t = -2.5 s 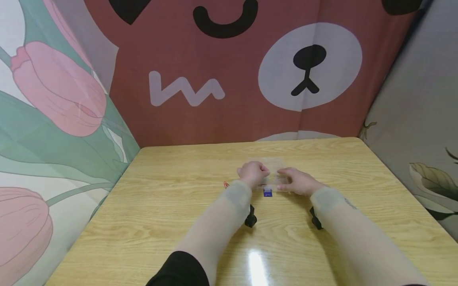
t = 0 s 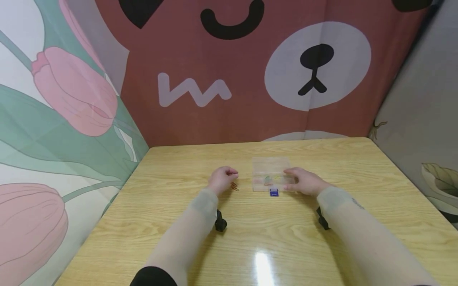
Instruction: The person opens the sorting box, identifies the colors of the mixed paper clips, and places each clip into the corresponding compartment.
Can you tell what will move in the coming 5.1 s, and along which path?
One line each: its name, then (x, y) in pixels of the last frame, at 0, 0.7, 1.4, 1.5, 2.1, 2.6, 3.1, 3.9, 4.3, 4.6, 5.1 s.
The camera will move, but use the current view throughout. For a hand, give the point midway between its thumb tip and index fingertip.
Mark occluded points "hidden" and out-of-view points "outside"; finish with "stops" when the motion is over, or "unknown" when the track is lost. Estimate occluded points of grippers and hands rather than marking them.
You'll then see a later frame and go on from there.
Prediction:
pink paper clip: hidden (230, 181) (230, 183) (230, 183) (230, 184) (234, 180) (243, 177) (256, 173) (259, 173) stops
left hand: (240, 175) (231, 180) (234, 183) (234, 183) (230, 186) (234, 182) (242, 178) (255, 174) (259, 174) stops

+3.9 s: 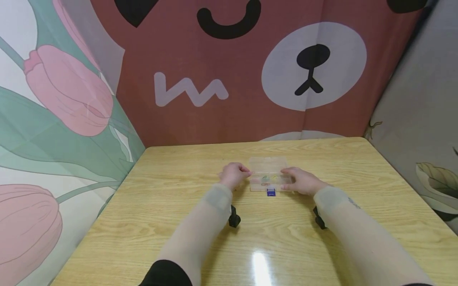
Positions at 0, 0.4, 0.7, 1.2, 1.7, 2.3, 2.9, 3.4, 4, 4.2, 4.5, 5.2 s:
left hand: (252, 174) (256, 174) (257, 175) (256, 177) (255, 176) (249, 175) (237, 178) (232, 186) (233, 189) stops

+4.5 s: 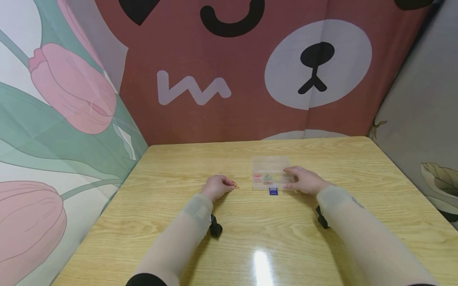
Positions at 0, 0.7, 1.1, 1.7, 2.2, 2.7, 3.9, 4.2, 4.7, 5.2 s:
red paper clip: (236, 187) (236, 186) (236, 186) (235, 185) (237, 184) (244, 180) (264, 176) (266, 176) (267, 178) (267, 181)
left hand: (235, 188) (235, 188) (235, 188) (235, 188) (236, 186) (244, 181) (263, 179) (265, 178) (267, 179) (268, 181)

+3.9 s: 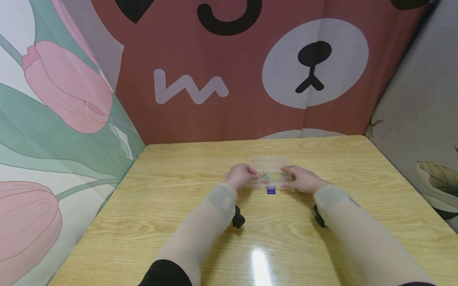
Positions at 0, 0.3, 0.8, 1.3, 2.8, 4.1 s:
left hand: (260, 178) (263, 178) (264, 179) (266, 180) (241, 174) (233, 183)

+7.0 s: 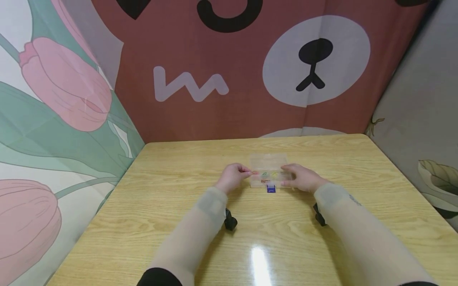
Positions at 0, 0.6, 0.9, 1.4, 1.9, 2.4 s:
red paper clip: (254, 173) (263, 176) (265, 179) stops
left hand: (253, 174) (264, 176) (265, 178) (263, 177) stops

